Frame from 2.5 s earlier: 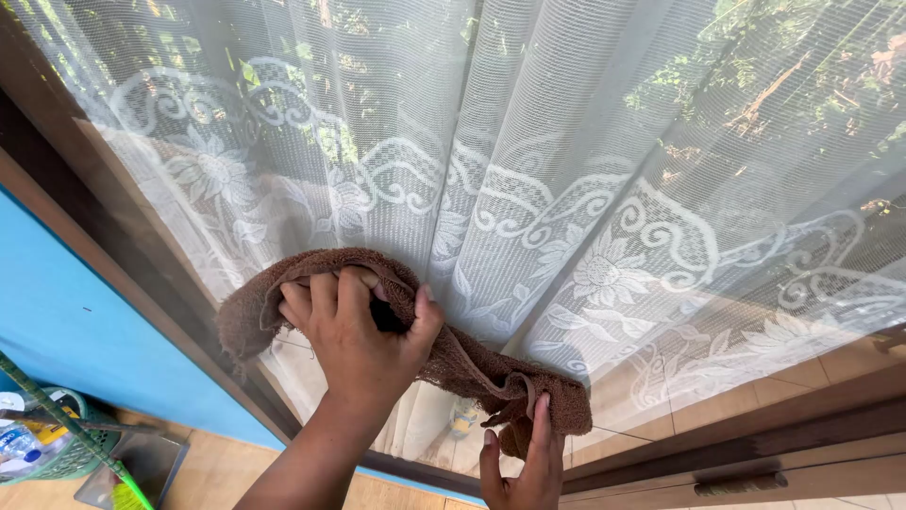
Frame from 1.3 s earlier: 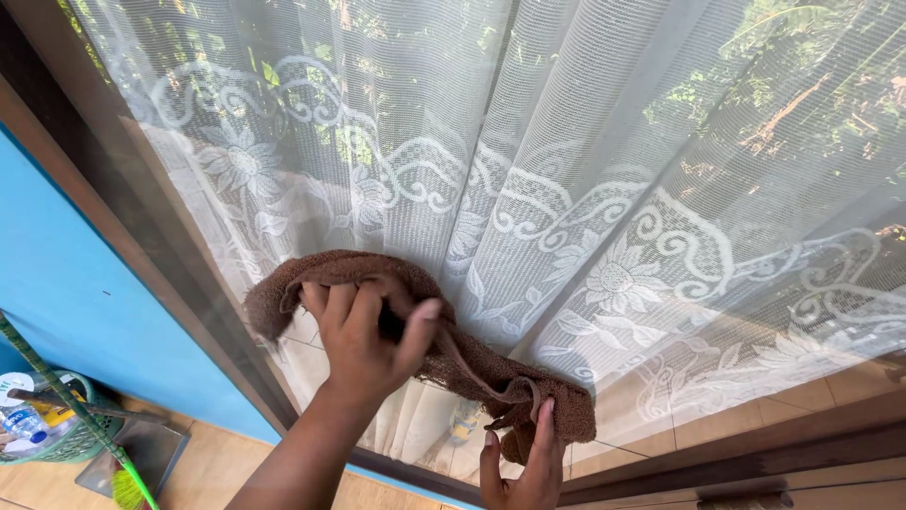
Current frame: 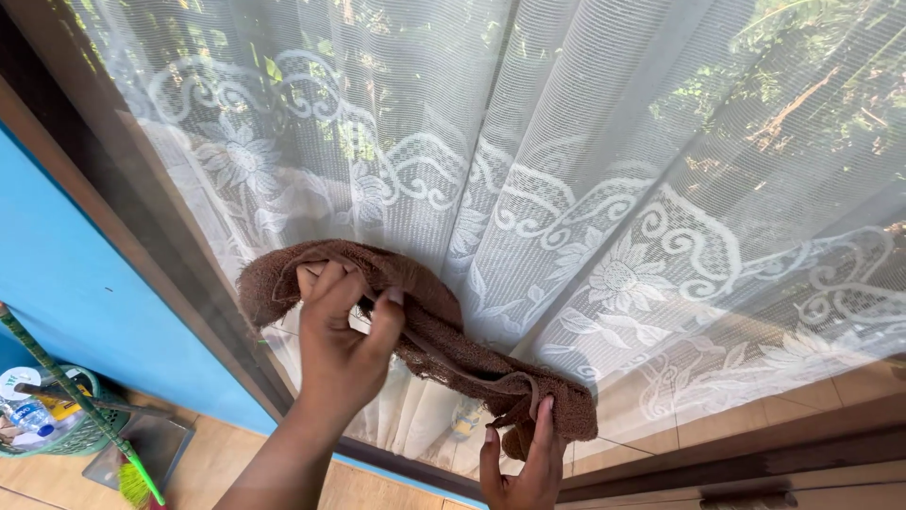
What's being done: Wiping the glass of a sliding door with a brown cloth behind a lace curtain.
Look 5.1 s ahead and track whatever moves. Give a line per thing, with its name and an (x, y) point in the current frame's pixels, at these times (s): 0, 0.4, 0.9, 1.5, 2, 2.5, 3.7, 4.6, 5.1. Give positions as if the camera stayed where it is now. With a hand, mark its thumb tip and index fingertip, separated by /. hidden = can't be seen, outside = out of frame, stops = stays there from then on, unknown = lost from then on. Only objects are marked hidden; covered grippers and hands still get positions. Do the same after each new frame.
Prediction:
brown cloth: (425, 333) (491, 329) (496, 327) (474, 317) (453, 332) (462, 337) (460, 371) (475, 384) (484, 392)
left hand: (391, 293)/(387, 313) (516, 368)/(504, 392) (543, 366)/(522, 363) (459, 313)/(458, 309) (454, 325)/(450, 336) (448, 321)/(450, 315) (470, 380)/(452, 385) (468, 390)/(435, 406) (470, 403)/(462, 401)
right hand: (491, 432)/(550, 402) (493, 435)/(550, 408) (496, 441)/(545, 408) (496, 440)/(548, 405) (494, 434)/(552, 405) (496, 437)/(550, 407) (502, 438)/(557, 412) (502, 436)/(557, 408) (528, 435)/(584, 409)

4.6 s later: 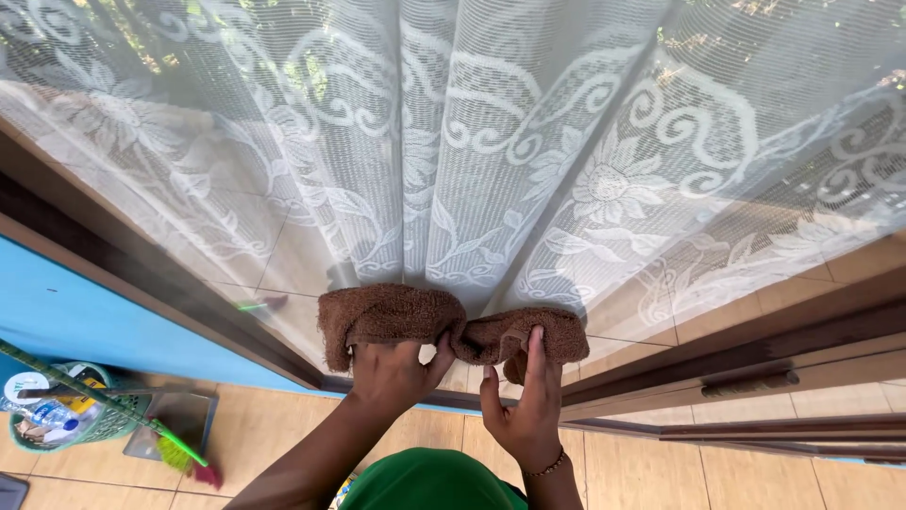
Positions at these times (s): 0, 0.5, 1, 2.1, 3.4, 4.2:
brown cloth: (453, 326) (463, 332) (456, 328) (433, 326) (423, 319) (435, 319)
left hand: (447, 333)/(415, 356) (452, 345)/(443, 345) (423, 354)/(396, 342) (394, 370)/(389, 342) (395, 397)/(390, 356) (403, 398)/(402, 360)
right hand: (489, 370)/(540, 333) (514, 366)/(566, 330) (505, 294)/(560, 295) (529, 293)/(576, 290) (518, 251)/(512, 262) (515, 248)/(511, 264)

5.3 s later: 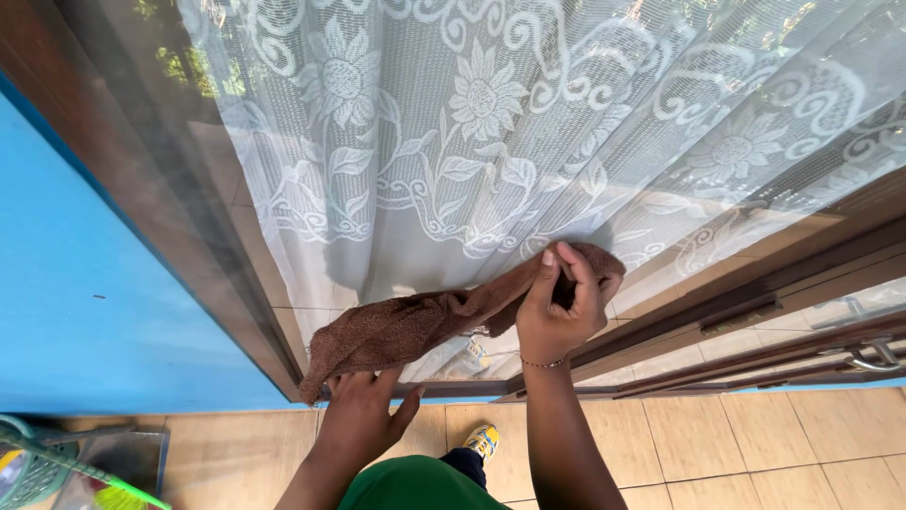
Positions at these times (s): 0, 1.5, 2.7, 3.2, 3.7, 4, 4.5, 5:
brown cloth: (456, 312) (460, 310) (433, 316) (400, 318) (380, 320) (393, 291) (400, 279) (402, 278)
left hand: (418, 393)/(406, 354) (417, 389)/(403, 356) (416, 389)/(404, 355) (406, 381)/(394, 350) (409, 350)/(373, 338) (428, 278)/(378, 295) (435, 265)/(404, 287) (435, 268)/(399, 270)
right hand: (552, 254)/(563, 250) (557, 244)/(571, 252) (473, 263)/(481, 255) (429, 308)/(449, 272) (419, 325)/(423, 284) (445, 320)/(484, 277) (438, 317)/(478, 268) (440, 320)/(481, 267)

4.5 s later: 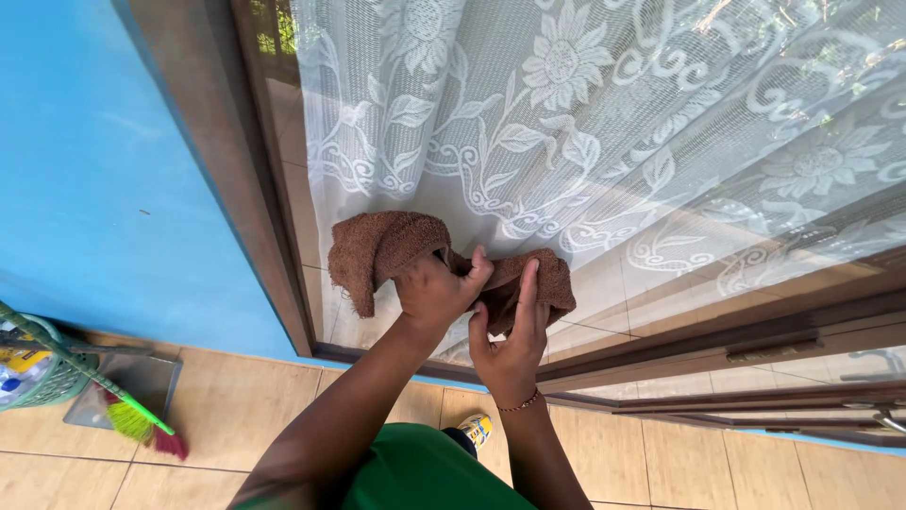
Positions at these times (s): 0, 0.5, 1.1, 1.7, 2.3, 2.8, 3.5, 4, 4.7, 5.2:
brown cloth: (447, 258) (450, 257) (448, 254) (447, 255) (451, 252) (422, 281) (592, 78) (462, 238) (498, 255) (552, 242)
left hand: (480, 251)/(444, 268) (480, 254)/(444, 250) (483, 256)/(441, 253) (486, 255)/(442, 245) (474, 250)/(445, 238) (420, 297)/(411, 300) (561, 45)/outside (438, 276)/(437, 264) (441, 248)/(442, 224) (532, 235)/(513, 216)
right hand: (483, 303)/(536, 261) (485, 306)/(540, 260) (478, 307)/(534, 259) (475, 310)/(530, 265) (478, 311)/(533, 265) (456, 341)/(477, 297) (587, 157)/(745, 56) (476, 256)/(498, 210) (549, 270)/(573, 241) (573, 271)/(617, 241)

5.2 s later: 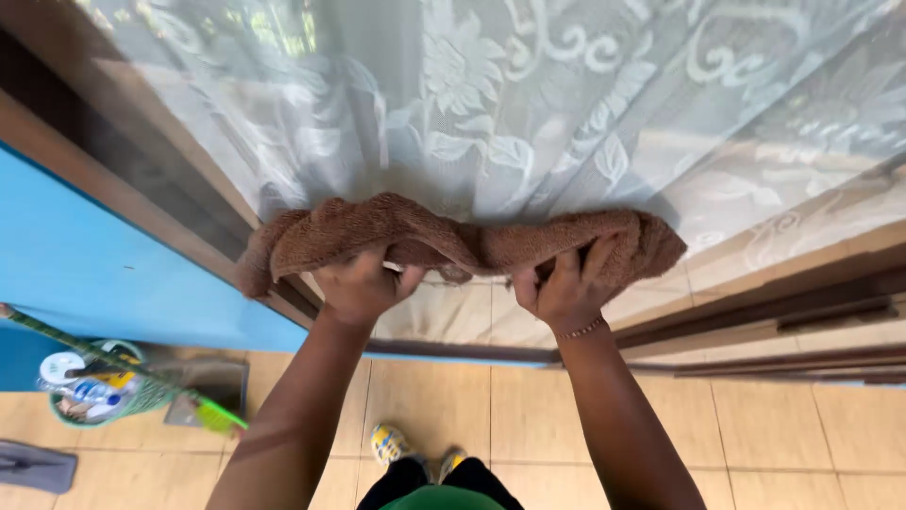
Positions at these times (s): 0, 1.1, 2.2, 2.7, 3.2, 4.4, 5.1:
brown cloth: (464, 245) (422, 282) (412, 308) (417, 269) (412, 273) (403, 320) (390, 305)
left hand: (421, 246)/(392, 225) (394, 281)/(381, 259) (393, 315)/(377, 296) (366, 280)/(333, 256) (372, 253)/(336, 238) (389, 330)/(375, 305) (360, 309)/(327, 302)
right hand: (517, 270)/(563, 224) (454, 289)/(489, 255) (449, 332)/(440, 313) (474, 276)/(500, 239) (465, 268)/(534, 237) (436, 337)/(450, 311) (407, 316)/(448, 298)

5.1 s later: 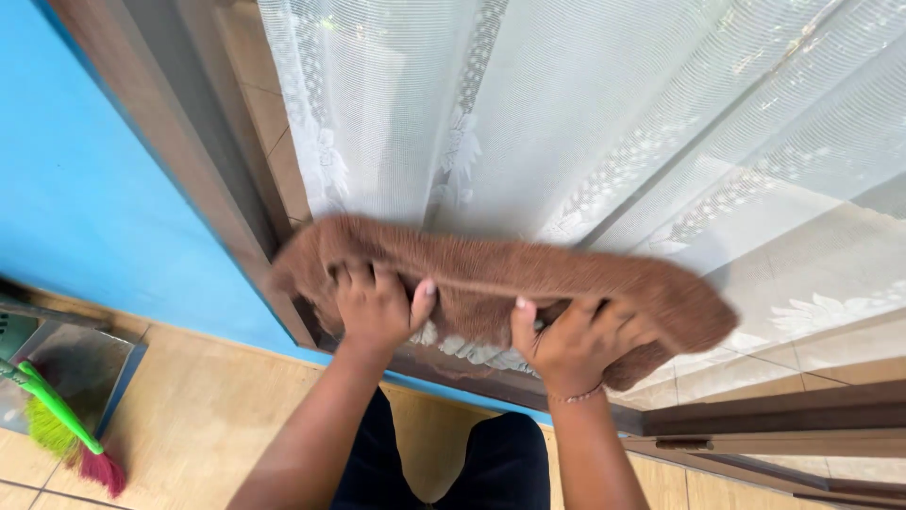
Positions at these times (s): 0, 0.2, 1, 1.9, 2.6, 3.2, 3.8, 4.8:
brown cloth: (488, 283) (471, 306) (460, 274) (463, 268) (463, 268) (466, 269) stops
left hand: (430, 282)/(380, 261) (424, 316)/(392, 305) (349, 237)/(309, 212) (353, 238)/(318, 206) (350, 240)/(319, 213) (355, 242)/(320, 212) (359, 242)/(322, 209) (313, 215)/(315, 231)
right hand: (526, 303)/(599, 287) (498, 320)/(541, 319) (525, 282)/(569, 255) (528, 275)/(583, 239) (533, 272)/(578, 264) (536, 274)/(586, 257) (534, 272)/(583, 256) (536, 274)/(589, 247)

